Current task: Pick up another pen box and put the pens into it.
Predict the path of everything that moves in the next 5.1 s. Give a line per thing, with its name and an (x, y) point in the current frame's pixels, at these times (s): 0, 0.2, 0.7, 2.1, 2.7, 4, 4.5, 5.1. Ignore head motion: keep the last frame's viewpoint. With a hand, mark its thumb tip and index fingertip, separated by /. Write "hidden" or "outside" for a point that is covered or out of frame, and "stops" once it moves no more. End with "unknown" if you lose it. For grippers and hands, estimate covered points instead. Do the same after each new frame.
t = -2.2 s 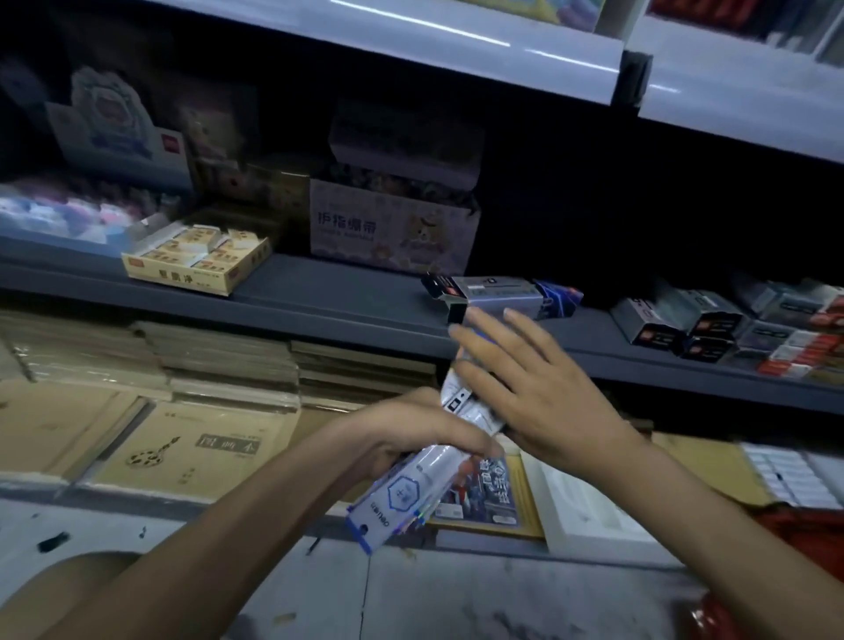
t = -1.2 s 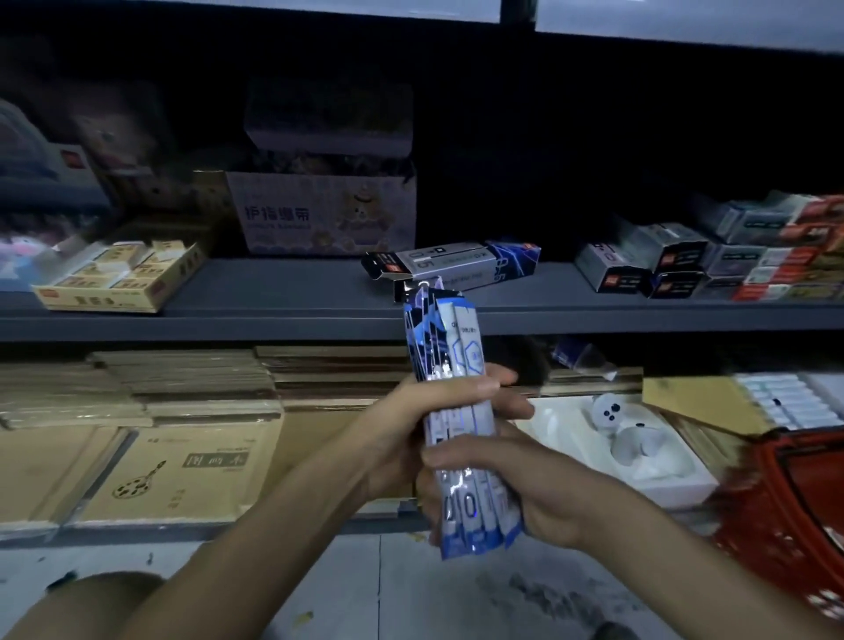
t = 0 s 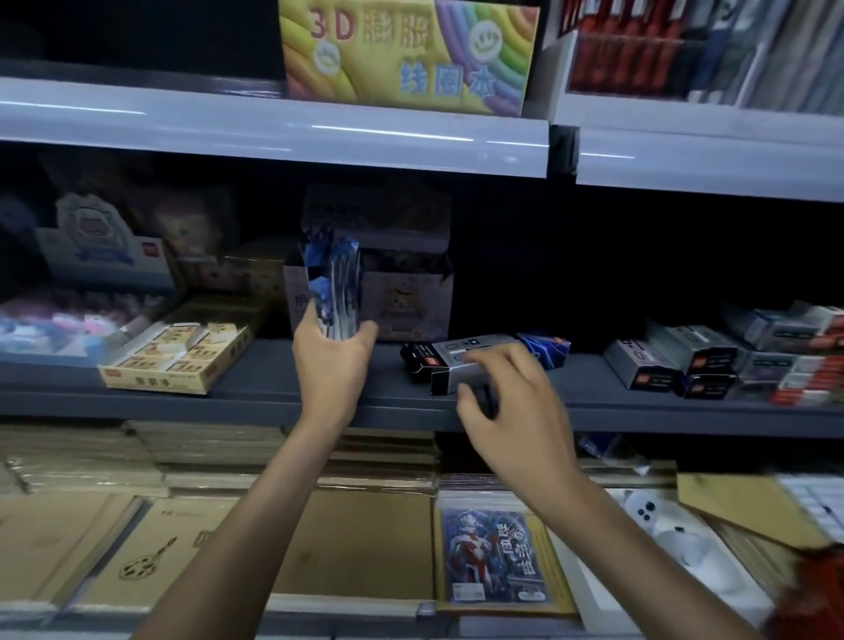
bundle of blue and white pen packets: (335, 303) (334, 323) (343, 393) (465, 562) (450, 569) (461, 631) (435, 579) (443, 580)
silver and blue pen box: (488, 359) (492, 355) (504, 387) (520, 595) (473, 639) outside (462, 624) (472, 607)
blue and white pen packet: hidden hidden hidden hidden (471, 560) (520, 566) (587, 492) hidden
left hand: (370, 325)/(358, 317) (373, 334)/(367, 326) (406, 405)/(379, 396) (537, 582)/(521, 558) (490, 612)/(468, 586) outside (477, 637)/(452, 586) (479, 638)/(451, 585)
right hand: (460, 383)/(463, 359) (407, 397)/(436, 333) (483, 423)/(464, 377) (528, 490)/(517, 491) (492, 534)/(492, 546) (544, 546)/(541, 518) (609, 479)/(615, 470) (561, 508)/(577, 521)

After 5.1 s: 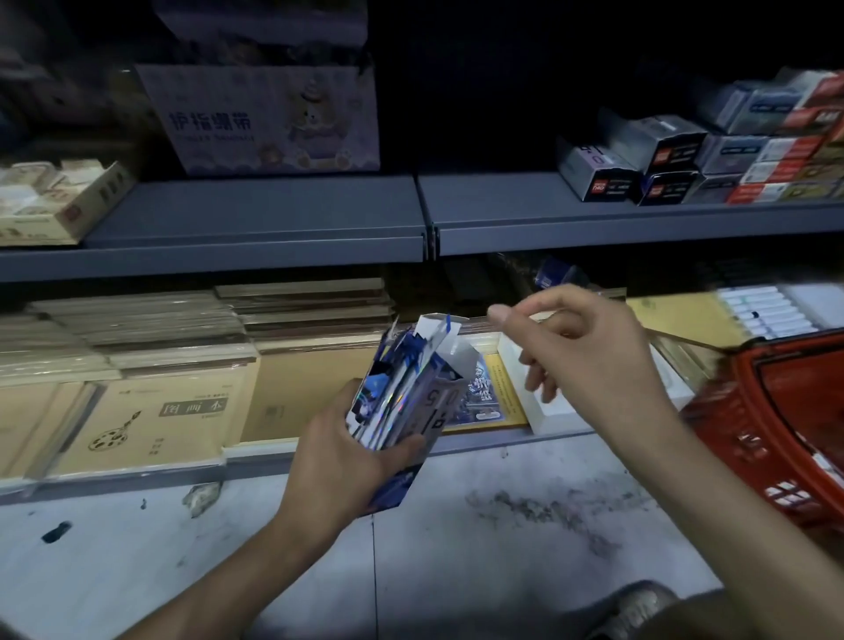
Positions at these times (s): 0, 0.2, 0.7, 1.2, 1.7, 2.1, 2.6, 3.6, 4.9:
bundle of blue and white pen packets: (386, 400) (387, 400) (400, 408) (402, 428) (369, 388) (390, 391) (404, 398) (413, 411) (404, 436)
silver and blue pen box: (422, 422) (421, 422) (431, 437) (433, 467) (413, 417) (426, 394) (448, 394) (445, 413) (444, 493)
blue and white pen packet: hidden hidden (434, 388) (467, 324) (536, 288) (518, 326) hidden hidden hidden
left hand: (424, 441)/(395, 404) (423, 441)/(392, 402) (434, 454)/(410, 414) (441, 470)/(414, 426) (413, 434)/(387, 404) (420, 426)/(391, 390) (432, 437)/(405, 403) (422, 438)/(401, 405) (449, 483)/(434, 444)
right hand: (496, 311)/(515, 323) (477, 339)/(482, 352) (459, 370)/(454, 319) (547, 277)/(554, 275) (579, 274)/(586, 276) (547, 302)/(554, 301) (491, 339)/(518, 336) (472, 390)/(475, 397) (477, 378)/(473, 350)

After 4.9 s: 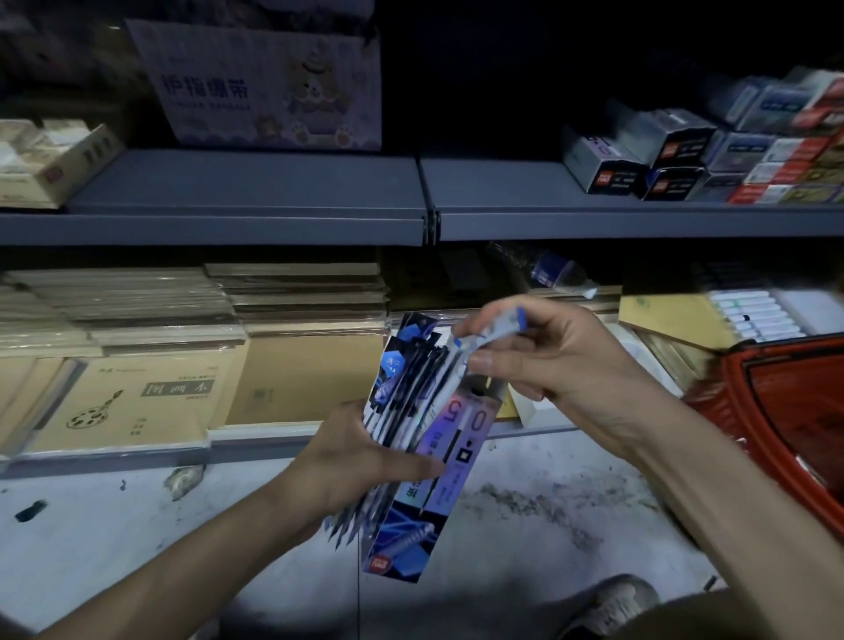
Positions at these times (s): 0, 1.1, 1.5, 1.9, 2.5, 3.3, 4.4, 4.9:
bundle of blue and white pen packets: (397, 422) (388, 380) (401, 382) (402, 388) (395, 388) (377, 384) (407, 390) (400, 391)
silver and blue pen box: (435, 482) (426, 409) (435, 410) (435, 408) (430, 437) (413, 426) (453, 402) (434, 447)
blue and white pen packet: (451, 376) (525, 315) hidden hidden hidden hidden hidden hidden
blue and white pen packet: hidden hidden hidden (436, 377) (455, 357) (544, 302) (485, 366) hidden
left hand: (441, 472)/(427, 433) (427, 425)/(402, 391) (432, 436)/(410, 402) (429, 430)/(404, 399) (427, 447)/(409, 412) (423, 430)/(394, 397) (436, 434)/(414, 397) (437, 452)/(424, 414)
right hand: (477, 364)/(473, 336) (565, 265)/(598, 280) (483, 334)/(504, 331) (458, 353)/(467, 374) (493, 316)/(516, 305) (592, 270)/(596, 272) (492, 335)/(518, 323) (480, 364)/(463, 336)

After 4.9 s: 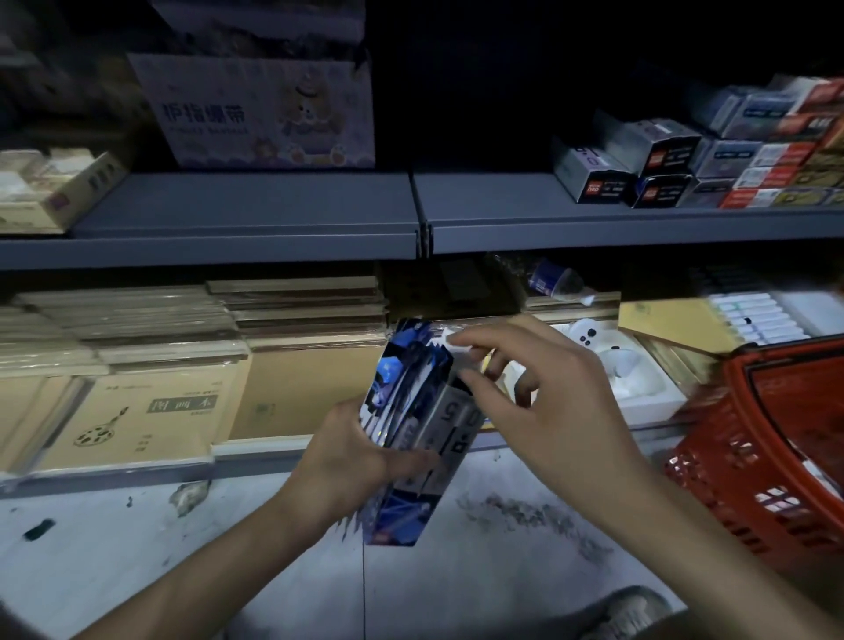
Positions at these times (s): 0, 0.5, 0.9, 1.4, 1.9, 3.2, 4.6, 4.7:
bundle of blue and white pen packets: (396, 402) (391, 430) (382, 428) (382, 412) (357, 403) (369, 413) (395, 443) (396, 449)
silver and blue pen box: (430, 458) (413, 494) (411, 502) (413, 464) (393, 438) (413, 416) (429, 476) (428, 483)
blue and white pen packet: hidden (410, 388) (393, 375) (417, 329) (483, 284) (445, 374) hidden hidden
left hand: (432, 463)/(420, 425) (422, 497)/(412, 441) (412, 504)/(411, 447) (419, 472)/(396, 433) (396, 456)/(367, 420) (389, 446)/(365, 406) (421, 492)/(397, 444) (422, 494)/(402, 439)
right hand: (471, 375)/(453, 347) (443, 358)/(436, 346) (425, 345)/(420, 339) (485, 271)/(492, 269) (520, 257)/(533, 257) (415, 381)/(453, 362) (433, 390)/(413, 371) (421, 398)/(417, 386)

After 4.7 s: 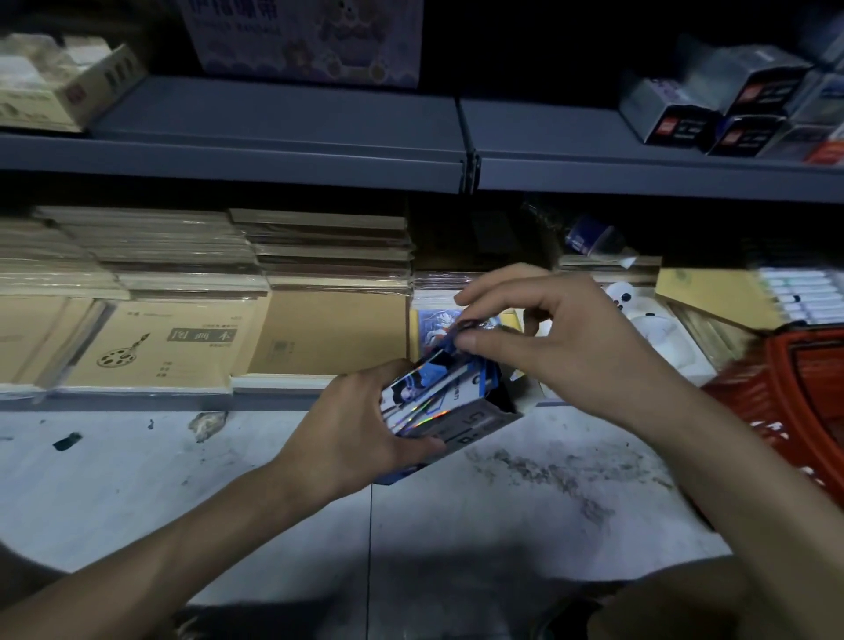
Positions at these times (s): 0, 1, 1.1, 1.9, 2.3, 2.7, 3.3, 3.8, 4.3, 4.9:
bundle of blue and white pen packets: (425, 393) (422, 366) (413, 357) (395, 349) (405, 353) (411, 348) (437, 383) (425, 376) (393, 340) (413, 353)
silver and blue pen box: (455, 429) (448, 420) (440, 407) (441, 371) (456, 364) (463, 360) (465, 424) (462, 413) (434, 370) (454, 363)
blue and white pen packet: (446, 359) (528, 237) (547, 239) (548, 287) (515, 319) hidden hidden hidden hidden hidden
blue and white pen packet: hidden hidden hidden hidden hidden hidden (469, 329) (518, 265) (605, 256) (560, 286)
left hand: (448, 439)/(431, 383) (448, 434)/(428, 383) (440, 420)/(419, 373) (431, 396)/(406, 362) (432, 399)/(417, 363) (436, 395)/(418, 363) (452, 438)/(435, 400) (449, 428)/(429, 392) (433, 386)/(405, 362) (435, 388)/(415, 349)
right hand: (461, 340)/(458, 327) (581, 208)/(583, 219) (614, 196)/(616, 207) (613, 233)/(647, 244) (505, 304)/(527, 338) (499, 309)/(521, 344) (519, 300)/(502, 295) (581, 250)/(606, 208) (649, 249)/(664, 228) (602, 274)/(613, 254)

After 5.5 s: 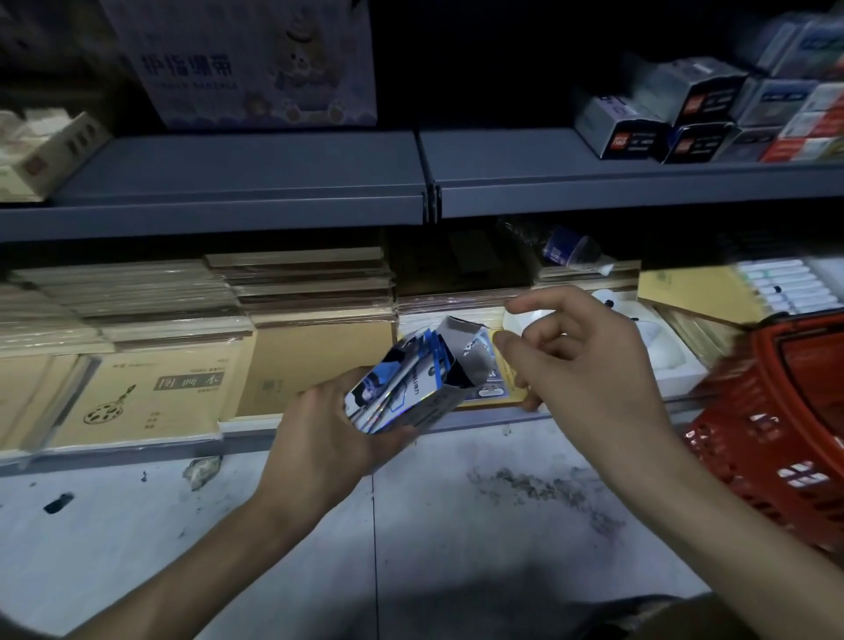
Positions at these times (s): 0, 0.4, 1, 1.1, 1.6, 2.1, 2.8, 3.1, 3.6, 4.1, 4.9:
bundle of blue and white pen packets: (396, 385) (420, 431) (422, 426) (422, 428) (388, 405) (361, 395) (368, 403) (369, 398) (376, 397) (395, 400) (408, 430)
silver and blue pen box: (443, 393) (449, 466) (447, 471) (447, 474) (420, 444) (402, 426) (412, 433) (409, 428) (417, 423) (437, 421) (464, 423)
blue and white pen packet: hidden (435, 403) (465, 361) (462, 363) (510, 301) (547, 319) (504, 317) (522, 301) (534, 311) (480, 361) hidden
left hand: (412, 430)/(388, 410) (431, 483)/(411, 445) (435, 488)/(418, 442) (434, 490)/(419, 444) (413, 459)/(387, 421) (398, 443)/(372, 408) (403, 451)/(377, 417) (403, 446)/(376, 414) (409, 443)/(379, 414) (425, 448)/(397, 419) (429, 464)/(424, 422)
right hand: (499, 338)/(508, 312) (459, 385)/(440, 371) (487, 356)/(492, 322) (489, 349)/(492, 332) (557, 273)/(548, 282) (556, 297)/(610, 285) (518, 311)/(529, 293) (552, 268)/(566, 266) (567, 269)/(580, 282) (460, 357)/(495, 346) (434, 415)/(418, 384)

